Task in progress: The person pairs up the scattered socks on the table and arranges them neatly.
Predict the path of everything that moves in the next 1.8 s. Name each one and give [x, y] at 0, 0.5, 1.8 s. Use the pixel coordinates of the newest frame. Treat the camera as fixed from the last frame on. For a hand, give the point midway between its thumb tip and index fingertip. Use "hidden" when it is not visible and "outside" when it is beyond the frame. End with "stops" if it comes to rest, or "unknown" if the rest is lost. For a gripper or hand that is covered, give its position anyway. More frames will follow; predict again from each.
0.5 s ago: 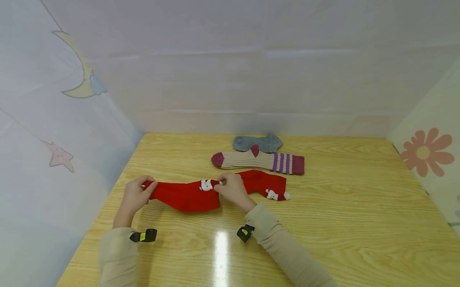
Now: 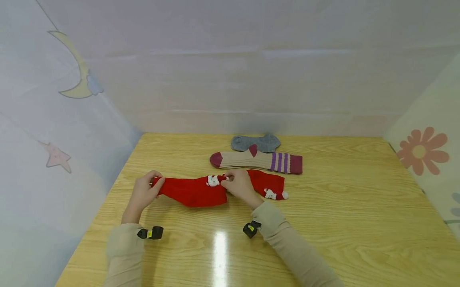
red sock with white character: [193, 192] [202, 189] [227, 178]
left hand: [168, 180] [176, 179] [198, 175]
right hand: [227, 180] [236, 176] [263, 168]

